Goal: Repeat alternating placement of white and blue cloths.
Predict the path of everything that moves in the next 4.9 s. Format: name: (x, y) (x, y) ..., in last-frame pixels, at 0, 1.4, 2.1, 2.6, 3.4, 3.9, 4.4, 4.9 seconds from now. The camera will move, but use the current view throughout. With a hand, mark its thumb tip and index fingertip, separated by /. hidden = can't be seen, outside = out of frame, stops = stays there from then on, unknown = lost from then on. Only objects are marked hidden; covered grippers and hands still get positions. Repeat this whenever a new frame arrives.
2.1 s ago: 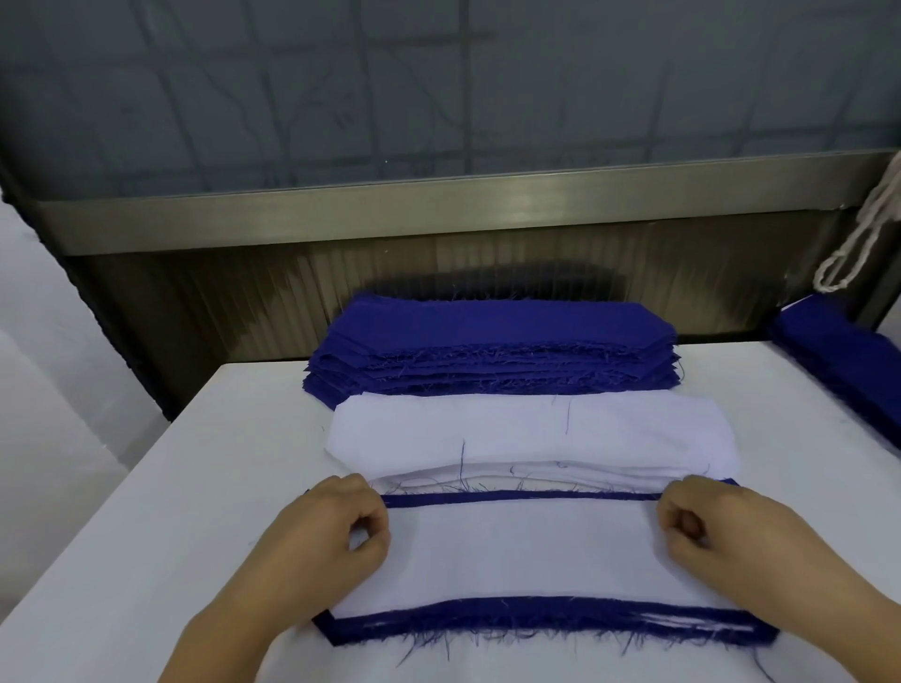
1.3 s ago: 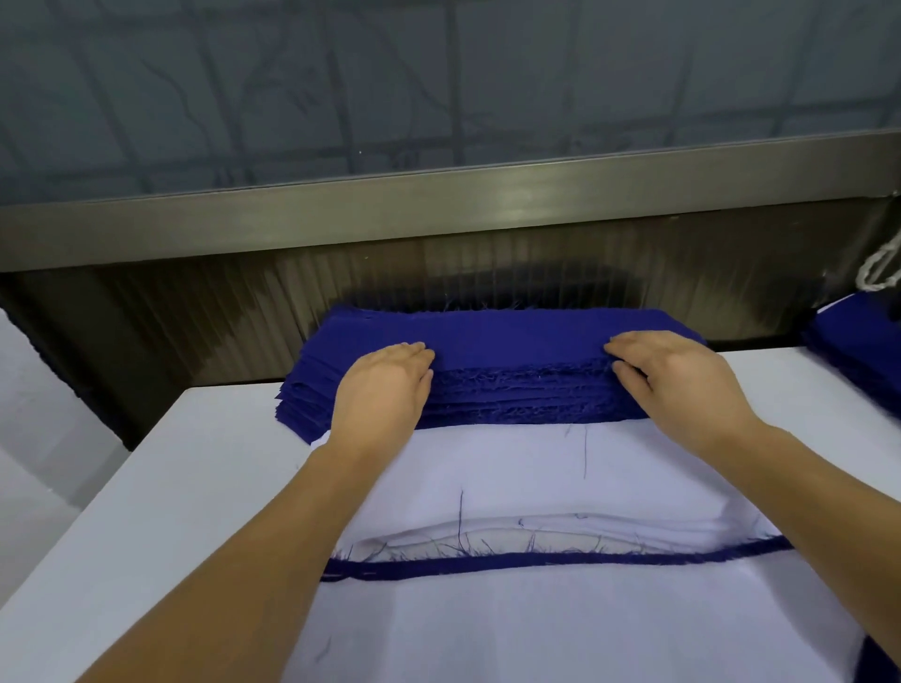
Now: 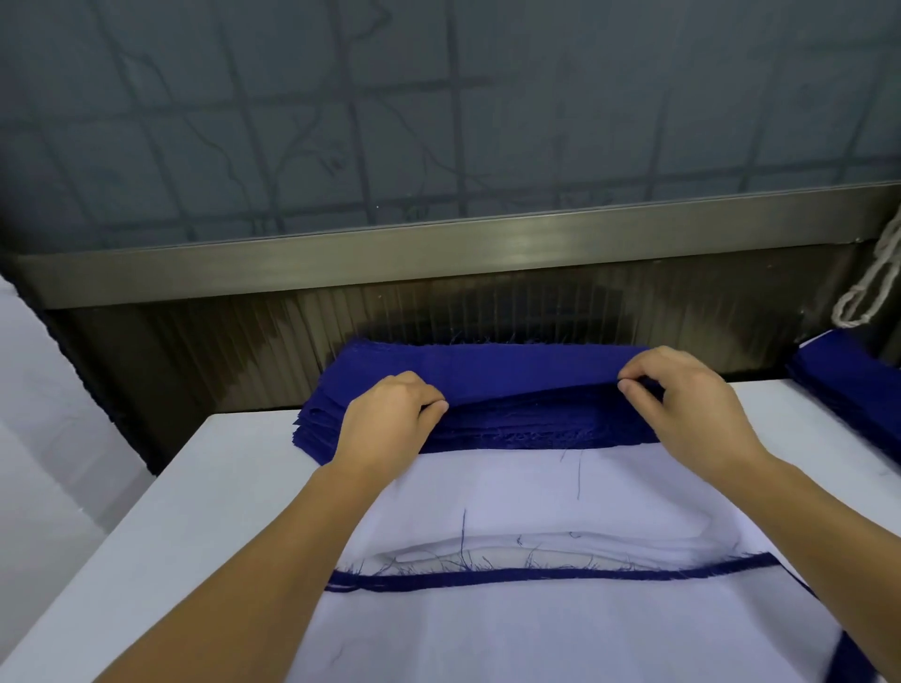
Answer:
blue cloth piece: (504, 369) (534, 602) outside outside outside outside stops
left hand: (443, 397)/(445, 398) (336, 617)/(344, 616) (265, 630)/(314, 610) (261, 666)/(322, 640) outside/(421, 666) (397, 551)/(408, 531) (434, 542)/(437, 518) (444, 538)/(438, 516)
right hand: (627, 385)/(619, 383) (750, 577)/(724, 563) (763, 672)/(741, 672) (768, 680)/(743, 682) outside/(634, 658) (661, 532)/(653, 516) (639, 512)/(635, 518) (651, 502)/(645, 517)

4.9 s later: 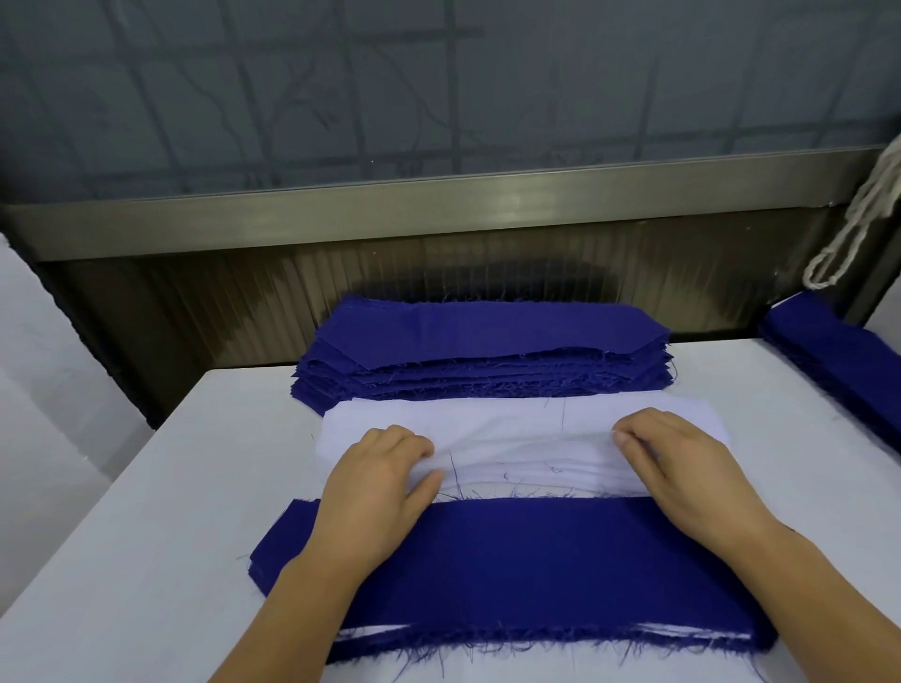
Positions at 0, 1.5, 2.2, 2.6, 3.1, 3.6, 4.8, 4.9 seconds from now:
white cloth piece: (521, 430) (524, 477) (517, 547) stops
white cloth piece: hidden (524, 428) (524, 428) (524, 428) (524, 428) (523, 430) (532, 547) (533, 522)
left hand: (437, 472)/(432, 454) (347, 442)/(367, 434) (286, 576)/(333, 578) (381, 606)/(379, 565) (398, 511)/(405, 518) (426, 484)/(433, 455) (370, 514)/(387, 520) (368, 484)/(382, 494)
right hand: (625, 438)/(620, 451) (655, 440)/(651, 457) (685, 561)/(680, 578) (681, 579)/(687, 594) (677, 504)/(688, 515) (629, 458)/(617, 460) (645, 506)/(649, 523) (642, 482)/(645, 499)

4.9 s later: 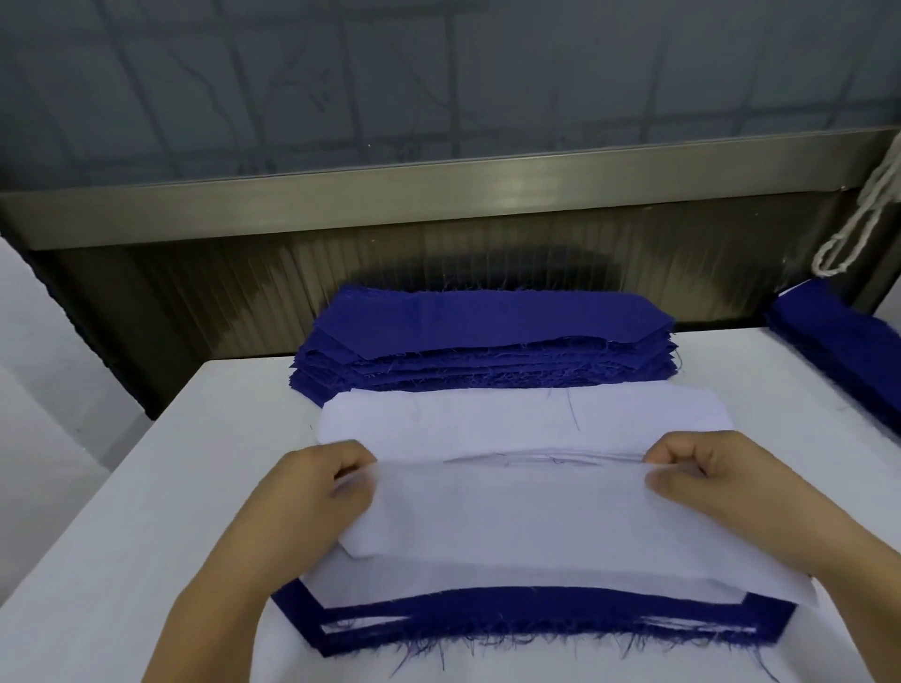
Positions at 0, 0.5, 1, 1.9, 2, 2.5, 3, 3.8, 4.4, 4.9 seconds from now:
white cloth piece: (535, 514) (518, 538) stops
blue cloth piece: (491, 317) (491, 317) (491, 317) (491, 317) (491, 317) (496, 315) (491, 315) (525, 491) (516, 424) (509, 539)
left hand: (367, 476)/(381, 486) (304, 568)/(364, 546) (339, 583)/(353, 581) (361, 457)/(372, 462) (372, 413)/(391, 397) (417, 343)/(423, 343) (396, 340)/(410, 333) (394, 465)/(399, 474) (332, 458)/(351, 442) (331, 583)/(340, 569)
right hand: (646, 474)/(649, 491) (692, 537)/(653, 538) (678, 571)/(663, 574) (664, 489)/(659, 487) (633, 446)/(619, 437) (601, 335)/(588, 324) (611, 332)/(597, 329) (641, 458)/(633, 476) (709, 433)/(682, 432) (700, 564)/(687, 553)

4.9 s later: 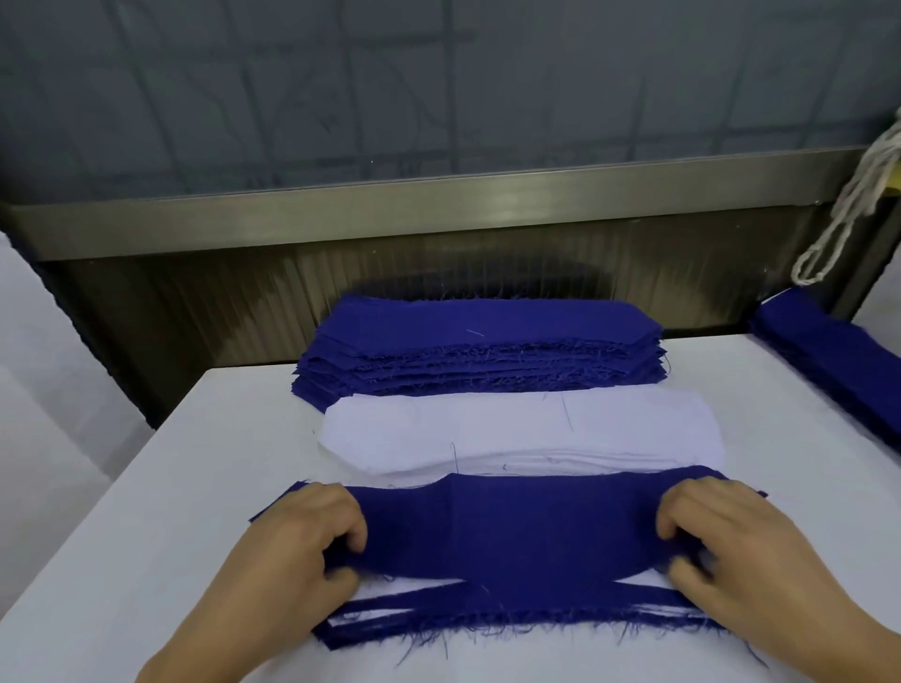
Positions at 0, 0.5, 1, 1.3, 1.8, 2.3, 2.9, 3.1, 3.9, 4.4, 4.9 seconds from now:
blue cloth piece: (510, 528) (507, 540) (509, 545) (513, 546) (518, 594) stops
white cloth piece: (522, 423) (522, 423) (522, 423) (522, 423) (522, 423) (521, 423) (523, 420) (523, 420) (533, 476) (510, 444) (513, 530)
left hand: (338, 578)/(347, 564) (343, 591)/(348, 584) (407, 557)/(423, 531) (417, 566)/(431, 539) (377, 505)/(376, 509) (427, 471)/(431, 443) (446, 469)/(439, 431) (436, 464)/(440, 443) (370, 453)/(378, 440) (348, 429)/(357, 424) (321, 570)/(357, 575)
right hand: (689, 554)/(677, 544) (691, 564)/(690, 562) (616, 528)/(606, 531) (617, 550)/(605, 541) (682, 494)/(705, 510) (622, 445)/(611, 435) (624, 441)/(623, 438) (630, 434)/(621, 427) (652, 451)/(646, 452) (656, 411)/(650, 423) (682, 550)/(664, 558)

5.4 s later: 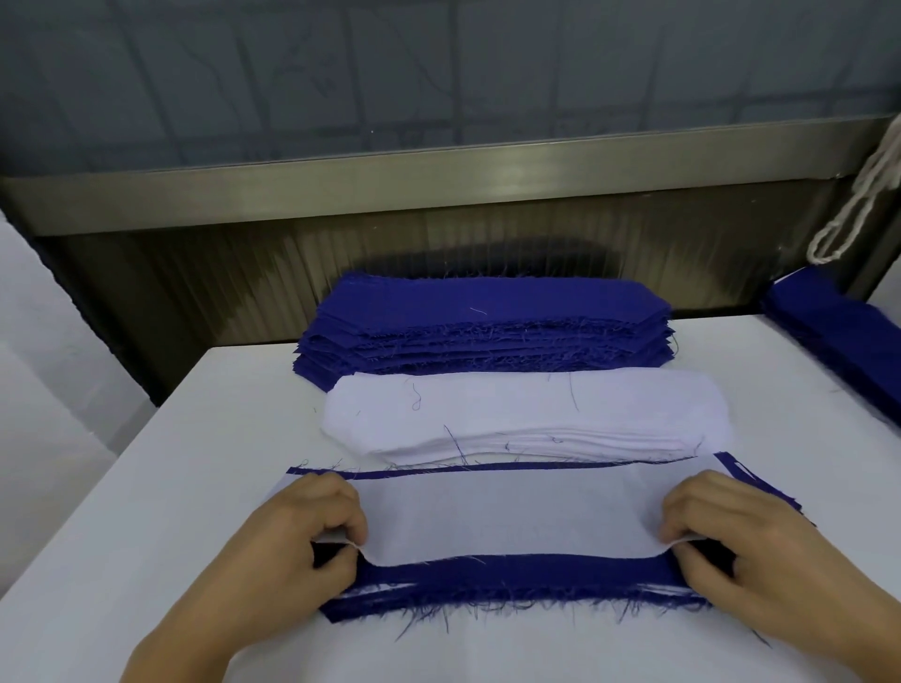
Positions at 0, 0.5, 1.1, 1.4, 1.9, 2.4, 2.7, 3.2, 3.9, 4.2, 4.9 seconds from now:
white cloth piece: (527, 400) (527, 400) (527, 400) (527, 402) (527, 402) (528, 422) (521, 477) (511, 452) (507, 509) stops
left hand: (346, 557)/(361, 559) (346, 503)/(354, 513) (423, 446)/(433, 423) (423, 437)/(432, 436) (427, 436)/(429, 434) (393, 416)/(412, 417) (377, 442)/(389, 446) (330, 419)/(344, 425) (313, 554)/(341, 546) (342, 551)/(364, 538) (352, 544)/(374, 534)
right hand: (683, 542)/(678, 552) (680, 504)/(696, 518) (627, 433)/(615, 430) (628, 427)/(623, 428) (631, 427)/(625, 422) (650, 416)/(648, 422) (646, 441)/(645, 447) (640, 421)/(639, 441) (674, 547)/(651, 530) (675, 556)/(660, 533) (673, 524)/(677, 530)

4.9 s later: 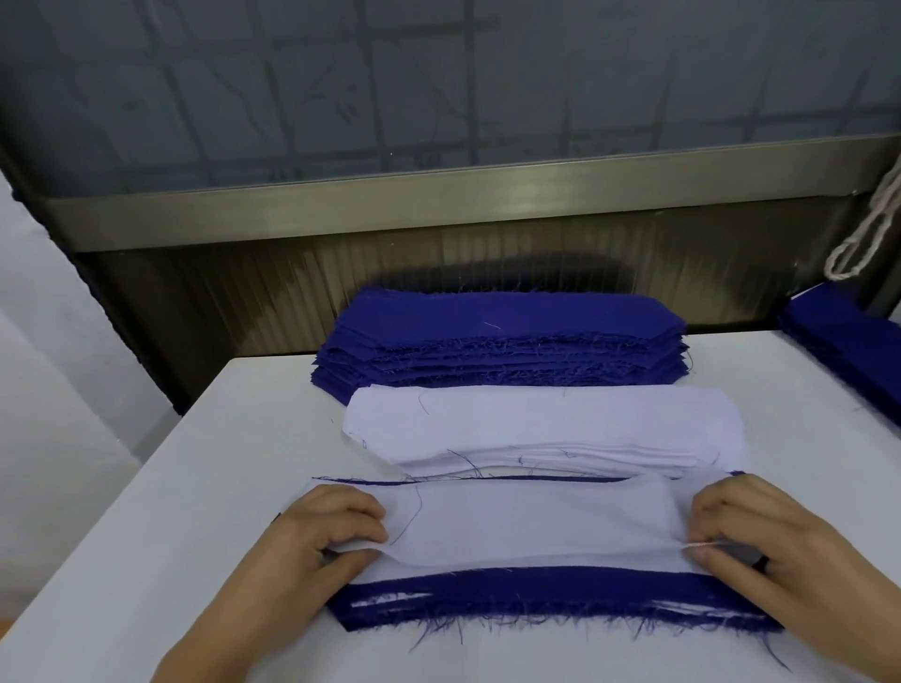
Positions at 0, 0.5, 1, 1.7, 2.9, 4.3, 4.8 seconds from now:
blue cloth piece: (507, 314) (507, 314) (507, 314) (507, 314) (511, 314) (531, 457) (534, 443)
left hand: (368, 554)/(390, 544) (362, 559)/(382, 556) (380, 560)/(389, 548) (383, 457)/(389, 453) (448, 339)/(447, 329) (385, 415)/(404, 406) (354, 431)/(368, 424)
right hand: (688, 542)/(692, 548) (682, 564)/(681, 551) (663, 536)/(636, 526) (678, 472)/(674, 464) (601, 324)/(594, 323) (675, 422)/(654, 416) (680, 415)/(673, 415)

